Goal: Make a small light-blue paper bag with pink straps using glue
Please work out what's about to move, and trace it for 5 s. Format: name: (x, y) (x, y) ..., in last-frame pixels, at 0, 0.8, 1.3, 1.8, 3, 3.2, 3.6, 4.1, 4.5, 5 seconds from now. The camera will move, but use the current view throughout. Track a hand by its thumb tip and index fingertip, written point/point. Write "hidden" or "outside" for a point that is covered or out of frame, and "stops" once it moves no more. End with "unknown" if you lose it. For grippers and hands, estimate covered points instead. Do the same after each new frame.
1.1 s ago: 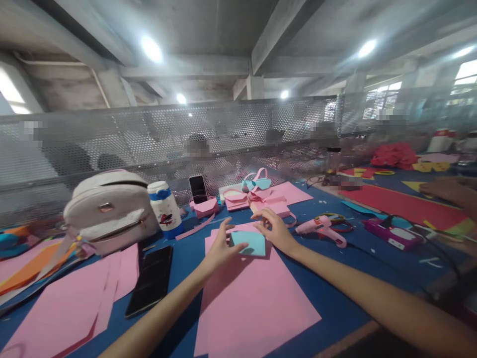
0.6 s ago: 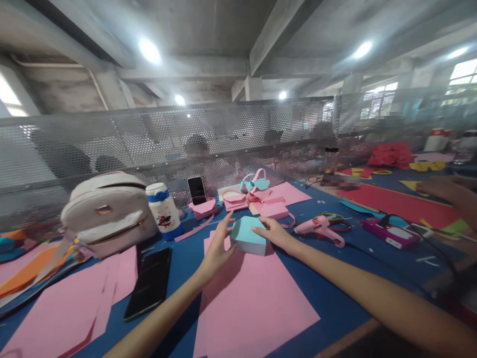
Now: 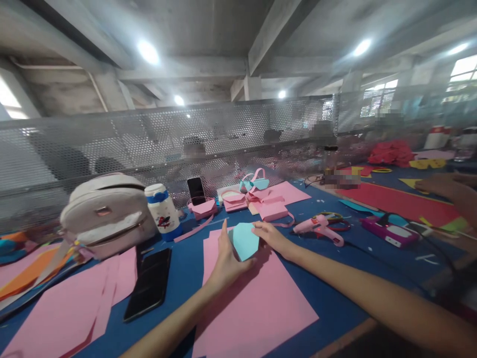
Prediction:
left hand: (253, 258)/(226, 220) (250, 265)/(244, 229) (234, 251)/(243, 232) (234, 248)/(237, 233) (232, 247)/(231, 244) (232, 249)/(231, 243) (231, 247)/(231, 245) (231, 246)/(231, 246) (231, 244)/(230, 250) (235, 245)/(235, 251)
right hand: (248, 229)/(252, 235) (251, 244)/(251, 239) (252, 241)/(244, 228) (251, 239)/(245, 228) (250, 240)/(247, 236) (251, 244)/(247, 236) (250, 242)/(248, 237) (245, 239)/(245, 238) (246, 237)/(247, 240) (241, 240)/(242, 243)

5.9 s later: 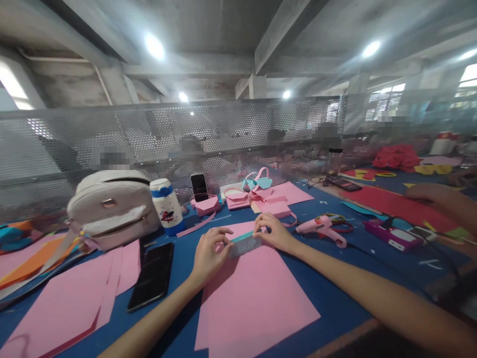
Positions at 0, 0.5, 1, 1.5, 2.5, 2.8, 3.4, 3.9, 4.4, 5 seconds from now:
light-blue folded paper bag: (244, 244) (240, 244) (239, 241) (240, 240) (239, 246) (238, 233) (240, 235) stops
pink paper strip: (198, 227) (198, 227) (198, 227) (198, 227) (198, 227) (198, 227) (198, 227) (198, 227) (198, 227) (207, 220)
left hand: (231, 242)/(232, 250) (225, 243)/(226, 251) (226, 243)/(228, 246) (232, 247)/(233, 239) (242, 274)/(231, 223) (229, 245)/(230, 223) (227, 242)/(237, 230) (227, 243)/(237, 229) (227, 250)/(235, 224) (194, 225)/(201, 220)
right hand: (250, 234)/(255, 237) (252, 232)/(255, 236) (253, 233)/(254, 235) (257, 232)/(251, 226) (249, 242)/(243, 230) (255, 237)/(250, 222) (262, 244)/(254, 236) (261, 242)/(256, 235) (259, 248)/(253, 229) (254, 242)/(250, 234)

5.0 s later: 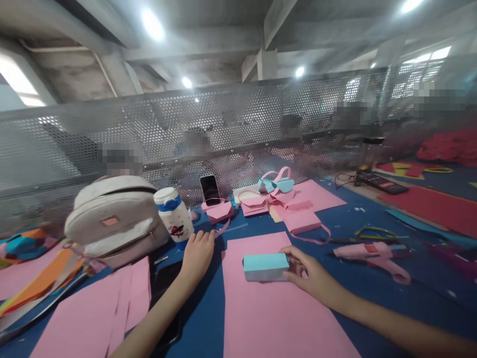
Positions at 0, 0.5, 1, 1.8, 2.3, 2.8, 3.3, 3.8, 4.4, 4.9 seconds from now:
light-blue folded paper bag: (266, 266) (263, 270) (256, 268) (263, 271) (260, 274) (274, 318) (280, 316) (270, 300) (277, 294) (269, 279)
pink paper strip: (221, 231) (229, 234) (237, 238) (255, 247) (265, 243) (260, 249) (279, 284) (307, 334) (254, 253) (263, 231)
left hand: (208, 241)/(215, 233) (212, 242)/(215, 246) (251, 268)/(255, 273) (249, 273)/(250, 242) (243, 261)/(251, 259) (254, 289)/(254, 290) (271, 278)/(260, 278) (267, 271)/(258, 269) (261, 263)/(252, 239) (260, 274)/(252, 257)
right hand: (286, 274)/(278, 260) (293, 269)/(274, 247) (265, 270)/(264, 273) (276, 245)/(270, 252) (273, 254)/(285, 277) (267, 264)/(264, 287) (267, 300)/(284, 309) (272, 315)/(258, 268) (266, 270)/(256, 266) (271, 252)/(263, 243)

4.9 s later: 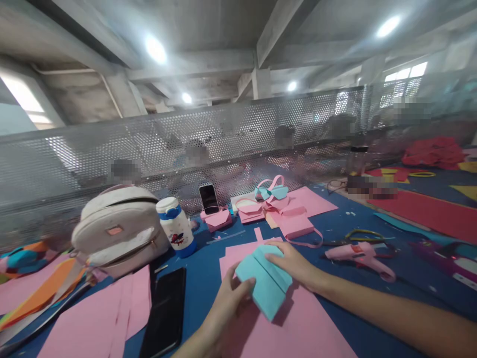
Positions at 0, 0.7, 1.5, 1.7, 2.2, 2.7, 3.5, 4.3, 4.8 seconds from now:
light-blue folded paper bag: (265, 280) (262, 295) (269, 314) (270, 308) (269, 308) (271, 311) (270, 308) (265, 302) (262, 296)
pink paper strip: (259, 236) (258, 250) (258, 270) (256, 269) (258, 267) (261, 264) (256, 269) stops
left hand: (255, 274)/(249, 261) (251, 274)/(253, 259) (247, 265)/(255, 265) (249, 267)/(253, 267) (260, 267)/(257, 268) (263, 273)/(260, 270) (280, 349)/(276, 318) (267, 323)/(272, 314) (270, 320)/(268, 323)
right hand: (265, 255)/(258, 247) (265, 277)/(260, 275) (269, 287)/(257, 278) (269, 277)/(256, 263) (269, 270)/(270, 271) (267, 280)/(263, 266) (262, 288)/(253, 275) (265, 279)/(262, 275) (266, 274)/(257, 274)

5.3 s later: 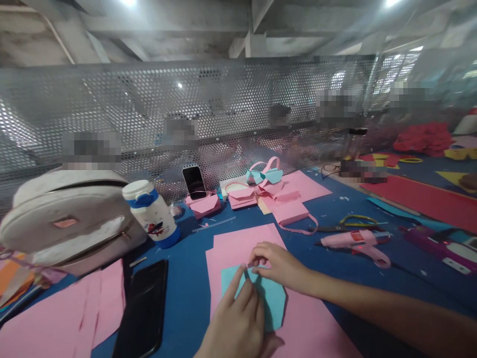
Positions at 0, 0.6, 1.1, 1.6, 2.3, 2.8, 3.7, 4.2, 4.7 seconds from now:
pink hot glue gun: (356, 244) (356, 244) (356, 244) (356, 244) (356, 244) (356, 244) (356, 244) (343, 241) (330, 238)
left hand: (288, 337)/(262, 297) (277, 320)/(264, 290) (278, 320)/(265, 291) (278, 319)/(265, 290) (279, 321)/(261, 282) (273, 319)/(259, 283) (280, 324)/(263, 287) (277, 323)/(263, 288) (274, 320)/(263, 288)
right hand: (253, 270)/(250, 269) (248, 263)/(249, 266) (249, 260)/(250, 266) (248, 260)/(248, 264) (246, 263)/(249, 264) (253, 268)/(249, 270) (267, 259)/(271, 268) unknown

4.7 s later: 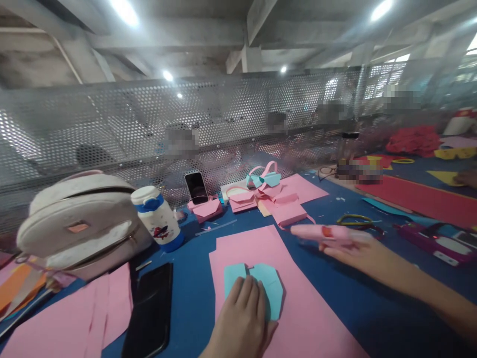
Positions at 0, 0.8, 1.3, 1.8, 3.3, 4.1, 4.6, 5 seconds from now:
pink hot glue gun: (328, 236) (264, 246) (262, 245) (262, 246) hidden (262, 237) (262, 240) (270, 238)
right hand: (322, 247)/(311, 237) (267, 254)/(270, 259) (261, 251)/(278, 259) (264, 253)/(282, 261) unknown

